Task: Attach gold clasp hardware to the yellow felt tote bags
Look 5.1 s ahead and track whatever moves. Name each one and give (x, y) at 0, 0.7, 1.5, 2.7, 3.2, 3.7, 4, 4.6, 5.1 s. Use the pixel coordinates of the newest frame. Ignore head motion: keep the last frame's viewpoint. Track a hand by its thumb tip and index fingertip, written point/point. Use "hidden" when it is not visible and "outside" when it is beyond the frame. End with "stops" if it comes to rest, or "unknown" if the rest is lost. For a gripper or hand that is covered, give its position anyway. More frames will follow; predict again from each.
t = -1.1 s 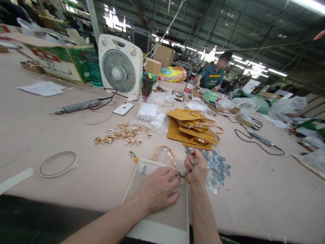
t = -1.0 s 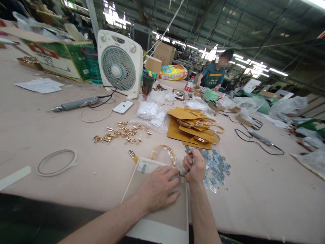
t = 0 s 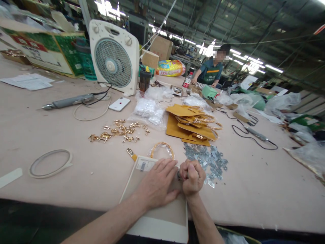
beige-backed tote bag panel with yellow handle: (156, 198) (156, 201) (157, 201) (147, 200) (146, 200) (147, 199) (147, 199) stops
gray tape-wrapped pressing tool: (187, 175) (187, 179) (198, 175) (168, 171) (165, 175) (162, 173) (162, 167) (165, 162) (164, 166)
left hand: (179, 191)/(180, 171) (180, 193)/(180, 173) (180, 195)/(180, 172) (156, 174)/(161, 170) (153, 173)/(159, 169) (154, 172)/(158, 170) (154, 173)/(158, 170) (157, 175)/(161, 169) (161, 184)/(162, 166)
right hand: (190, 165)/(185, 174) (194, 171)/(187, 180) (205, 160)/(200, 172) (183, 157)/(176, 168) (179, 164)/(171, 176) (169, 160)/(164, 172) (164, 149)/(160, 163) (171, 140)/(167, 150) (171, 149)/(167, 162)

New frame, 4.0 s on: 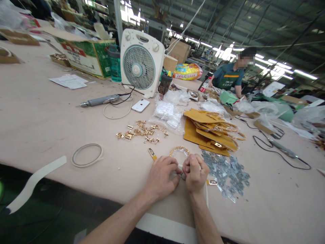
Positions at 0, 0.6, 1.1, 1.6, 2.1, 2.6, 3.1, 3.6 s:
gray tape-wrapped pressing tool: (190, 173) (191, 168) (195, 173) (198, 175) (188, 182) (182, 181) (192, 171) (183, 172)
left hand: (177, 177)/(182, 174) (181, 179)/(185, 174) (186, 190)/(186, 171) (185, 191)/(184, 171) (186, 189)/(183, 172) (182, 184)/(182, 175) (185, 190)/(184, 168) (183, 187)/(184, 170)
right hand: (192, 156)/(187, 168) (198, 147)/(194, 156) (202, 156)/(197, 169) (202, 162)/(197, 175) (199, 167)/(195, 181) (186, 171)/(181, 184) (198, 150)/(194, 162) (182, 157)/(181, 170)

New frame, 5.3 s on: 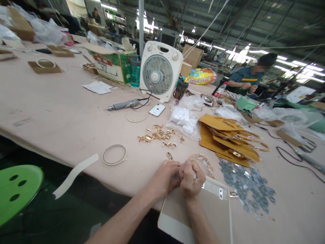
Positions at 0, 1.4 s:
gray tape-wrapped pressing tool: (187, 175) (189, 166)
right hand: (186, 164)/(183, 176) (195, 147)/(192, 158)

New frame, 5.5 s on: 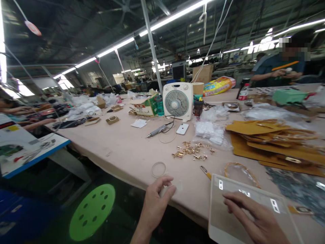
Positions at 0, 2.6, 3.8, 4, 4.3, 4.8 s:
long white tape backing strip: (169, 190) (232, 220) (225, 220) (231, 224) (218, 225) outside
left hand: (173, 187)/(172, 181) (235, 218)/(236, 213) (229, 217)/(237, 221) (235, 221)/(239, 234) (224, 218)/(225, 232) (233, 238)/outside
right hand: (230, 208)/(226, 200) (272, 200)/(266, 186) (237, 221)/(230, 220) (244, 227)/(235, 227) (263, 225)/(259, 230) (245, 184)/(245, 190)

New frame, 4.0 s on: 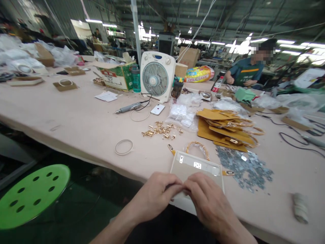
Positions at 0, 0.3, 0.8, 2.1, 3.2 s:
long white tape backing strip: (179, 190) (168, 193) (174, 206) (169, 179) (168, 195)
left hand: (182, 188)/(183, 197) (175, 186)/(173, 197) (178, 201)/(180, 209) (169, 185)/(174, 171) (170, 192)/(174, 197)
right hand: (188, 192)/(181, 193) (203, 188)/(199, 192) (197, 159)/(197, 163) (181, 183)/(177, 177) (190, 180)/(188, 182)

